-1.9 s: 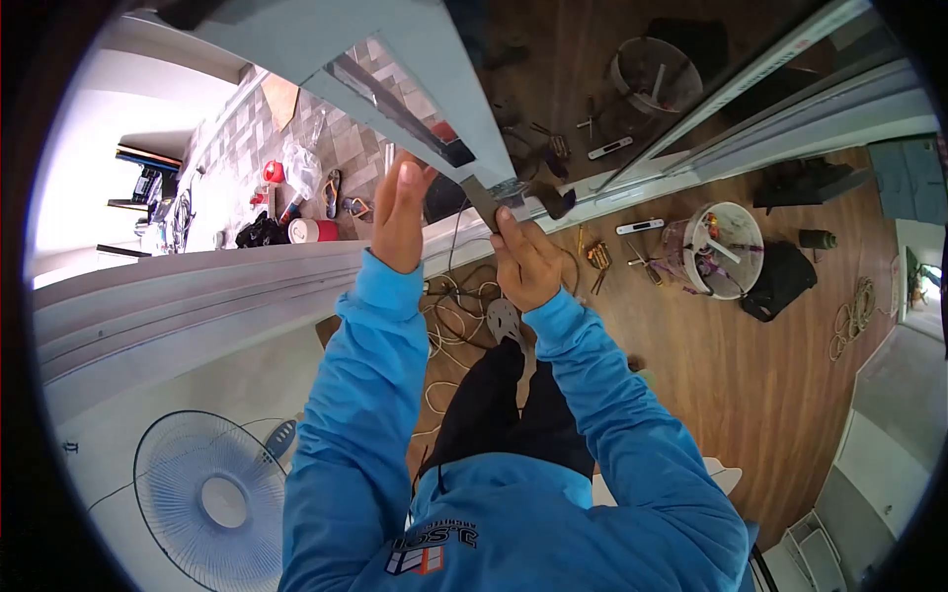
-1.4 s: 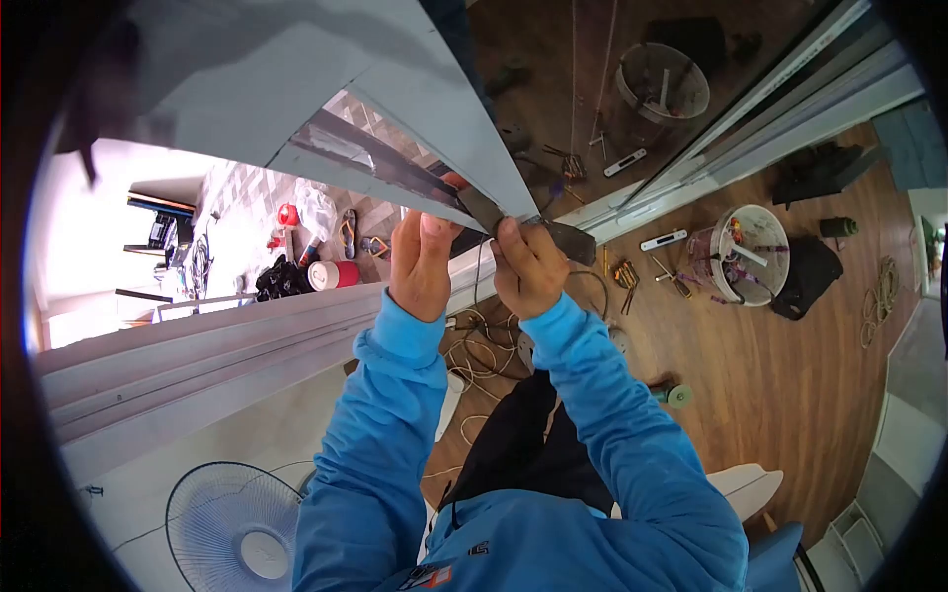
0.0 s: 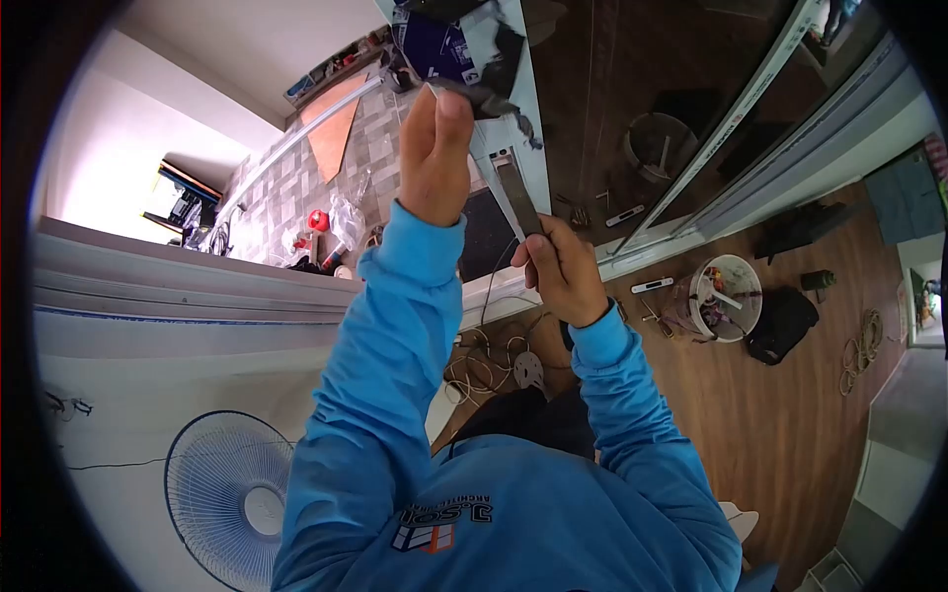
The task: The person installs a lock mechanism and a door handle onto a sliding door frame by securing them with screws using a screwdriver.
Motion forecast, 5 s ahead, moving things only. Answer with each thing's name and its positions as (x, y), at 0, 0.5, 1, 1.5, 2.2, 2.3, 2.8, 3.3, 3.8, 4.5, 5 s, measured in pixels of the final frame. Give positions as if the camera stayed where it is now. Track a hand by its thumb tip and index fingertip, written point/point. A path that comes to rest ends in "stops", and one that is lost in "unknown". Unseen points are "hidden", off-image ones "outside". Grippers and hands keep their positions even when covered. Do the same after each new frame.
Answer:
flat metal file with blue-black handle: (529, 226) (521, 200) (523, 200) (521, 196) (533, 326) (529, 342) (559, 358) (573, 344) (686, 426) (678, 469) (673, 458)
sliding glass door with aluminum frame: (551, 104) (549, 93) (551, 100) (554, 103) (590, 112) (603, 119) (628, 123) (581, 120) (570, 130) (594, 139) (585, 158)
left hand: (444, 91)/(481, 78) (465, 97)/(485, 82) (456, 103)/(481, 94) (464, 108)/(472, 86) (462, 88)/(491, 68) (456, 91)/(492, 80) (445, 91)/(489, 83) (451, 92)/(480, 70) (452, 102)/(478, 85) (517, 152)/(483, 128) (522, 153)/(504, 133)
right hand: (532, 238)/(521, 223) (519, 211)/(505, 202) (524, 207)/(507, 199) (521, 199)/(508, 192) (541, 254)/(515, 243) (540, 246)/(515, 243) (548, 210)/(506, 212) (539, 203)/(505, 208) (685, 333)/(637, 324) (692, 434)/(684, 437) (685, 410)/(680, 406)

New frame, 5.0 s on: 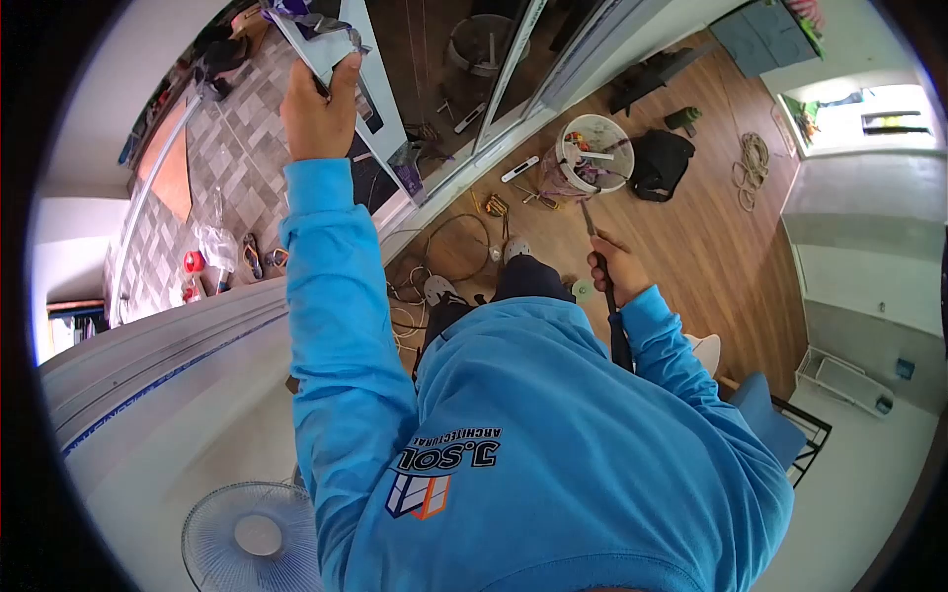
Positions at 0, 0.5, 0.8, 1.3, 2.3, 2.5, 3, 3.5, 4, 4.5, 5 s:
flat metal file with blue-black handle: (607, 281) (597, 207) (558, 207) (527, 215) (512, 217) stops
sliding glass door with aluminum frame: (415, 74) (427, 185) stops
white door lock handle: (520, 169) (520, 169) (520, 169) (520, 169) (518, 169) (500, 179) (459, 207) (450, 213) stops
yellow and black screwdriver: (535, 195) (535, 195) (535, 195) (535, 195) (535, 195) (535, 195) (535, 195) (535, 193) (477, 208) (475, 212) (484, 221)
left hand: (355, 56)/(335, 51) (364, 175)/(329, 176) (473, 318)/(456, 312) (459, 264)/(448, 261) (474, 228)/(467, 221) (471, 218)/(464, 210) (452, 222)/(448, 216) (443, 210)/(445, 214) (447, 209)/(443, 209) (445, 212)/(439, 211) (452, 216)/(446, 215)
right hand: (596, 238)/(589, 238) (590, 216)/(592, 205) (558, 219)/(562, 212) (531, 223)/(533, 216) (516, 165)/(524, 169) (500, 176)/(499, 180) (492, 222)/(493, 217) (539, 202)/(543, 192) (495, 213)/(490, 205) (493, 217)/(489, 209) (502, 232)/(501, 224)

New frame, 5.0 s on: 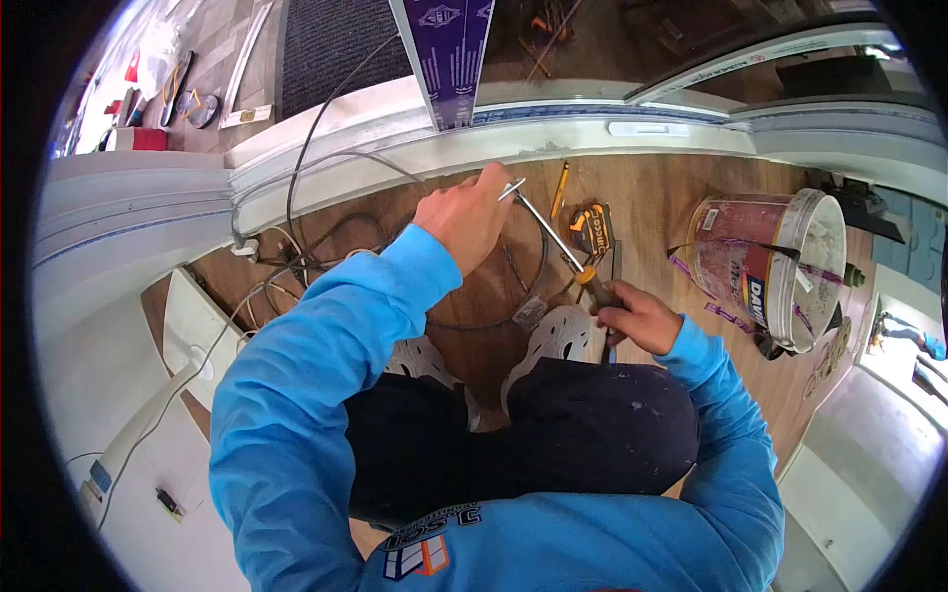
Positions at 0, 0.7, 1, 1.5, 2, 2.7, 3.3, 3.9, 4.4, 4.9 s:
white door lock handle: (508, 191) (521, 198) (520, 199) (522, 198) (520, 199) (521, 201) (523, 202) (519, 203) (518, 203) (528, 164)
yellow and black screwdriver: (573, 263) (573, 267) (573, 269) (571, 266) (568, 266) (564, 269) (566, 268) (559, 269) (569, 259) (590, 201)
right hand: (599, 319)/(603, 294) (584, 322)/(599, 283) (581, 321)/(594, 283) (579, 317)/(590, 288) (576, 328)/(583, 297) (572, 325)/(574, 298) (576, 323)/(581, 293) (567, 321)/(578, 297) (578, 305)/(593, 279) (615, 242)/(629, 217)

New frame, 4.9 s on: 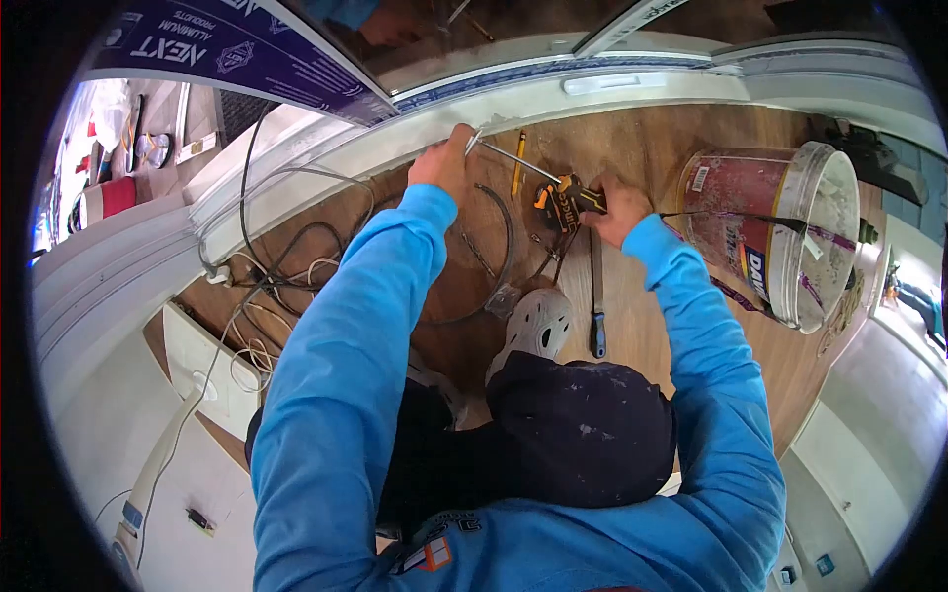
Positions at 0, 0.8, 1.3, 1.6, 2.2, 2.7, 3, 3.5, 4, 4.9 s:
white door lock handle: (471, 144) (473, 120) (492, 141) (485, 138) (465, 175) (464, 199) (512, 210) (465, 207) (465, 175) (456, 181)
yellow and black screwdriver: (548, 176) (551, 152) (587, 166) (616, 152) (618, 173) (618, 170) (618, 170) (620, 179) (536, 226) (526, 242)
left hand: (473, 153)/(468, 137) (477, 131)/(470, 110) (499, 145)/(485, 129) (504, 137)/(488, 121) (484, 167)/(485, 132) (427, 150)/(399, 154) (518, 230)/(509, 196) (487, 186)/(474, 171) (479, 178)/(463, 161) (471, 185)/(455, 167)
right hand: (584, 219)/(598, 187) (585, 186)/(596, 155) (564, 196)/(577, 177) (579, 191)/(587, 194) (599, 184)/(616, 174) (503, 232)/(501, 217) (524, 211)/(519, 191) (617, 213)/(632, 200) (581, 271)/(577, 240) (568, 281)/(564, 255)

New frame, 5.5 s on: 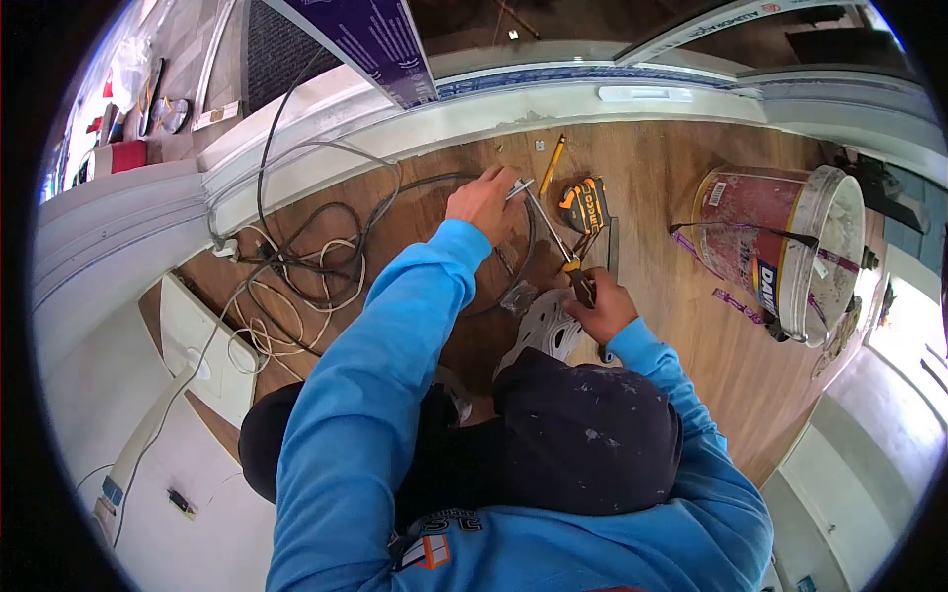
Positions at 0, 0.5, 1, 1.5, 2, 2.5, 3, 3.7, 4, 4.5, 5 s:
white door lock handle: (515, 189) (518, 187) (520, 186) (527, 188) (528, 188) (529, 190) (529, 182) (528, 178) (525, 176) (515, 169) (505, 161)
yellow and black screwdriver: (563, 252) (565, 249) (562, 245) (566, 246) (568, 244) (571, 245) (571, 242) (570, 237) (570, 234) (559, 226) (555, 216)
right hand: (569, 305)/(586, 277) (569, 305)/(589, 273) (570, 301)/(589, 269) (572, 300)/(592, 264) (577, 297)/(593, 269) (576, 302)/(585, 269) (570, 300)/(579, 272) (574, 289)/(593, 256) (576, 284)/(593, 259) (565, 279)/(574, 244) (568, 273)/(579, 243)

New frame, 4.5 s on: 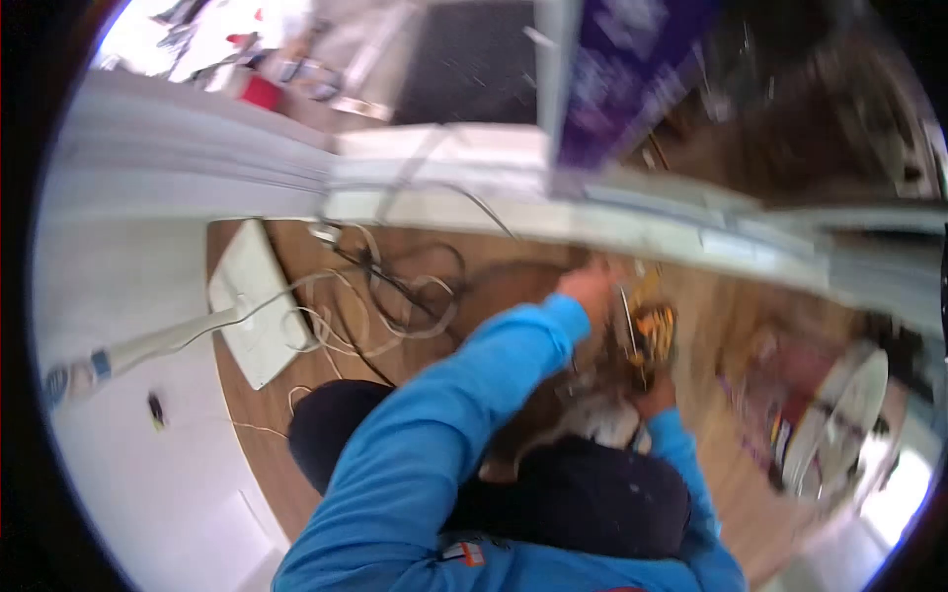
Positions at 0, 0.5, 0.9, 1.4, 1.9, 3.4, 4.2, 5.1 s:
white door lock handle: (618, 285) (613, 276) (615, 288) (598, 278) (557, 274) hidden outside outside
yellow and black screwdriver: (634, 343) (633, 331) (636, 342) (655, 338) (707, 335) hidden hidden hidden
left hand: (610, 298)/(615, 277) (602, 287)/(615, 264) (597, 296)/(612, 278) (593, 287)/(593, 265) (550, 282)/(539, 265) (113, 464)/(114, 440) outside outside
right hand: (620, 388)/(638, 361) (623, 383)/(640, 360) (625, 384)/(642, 367) (644, 384)/(653, 378) (681, 343)/(709, 338) unknown

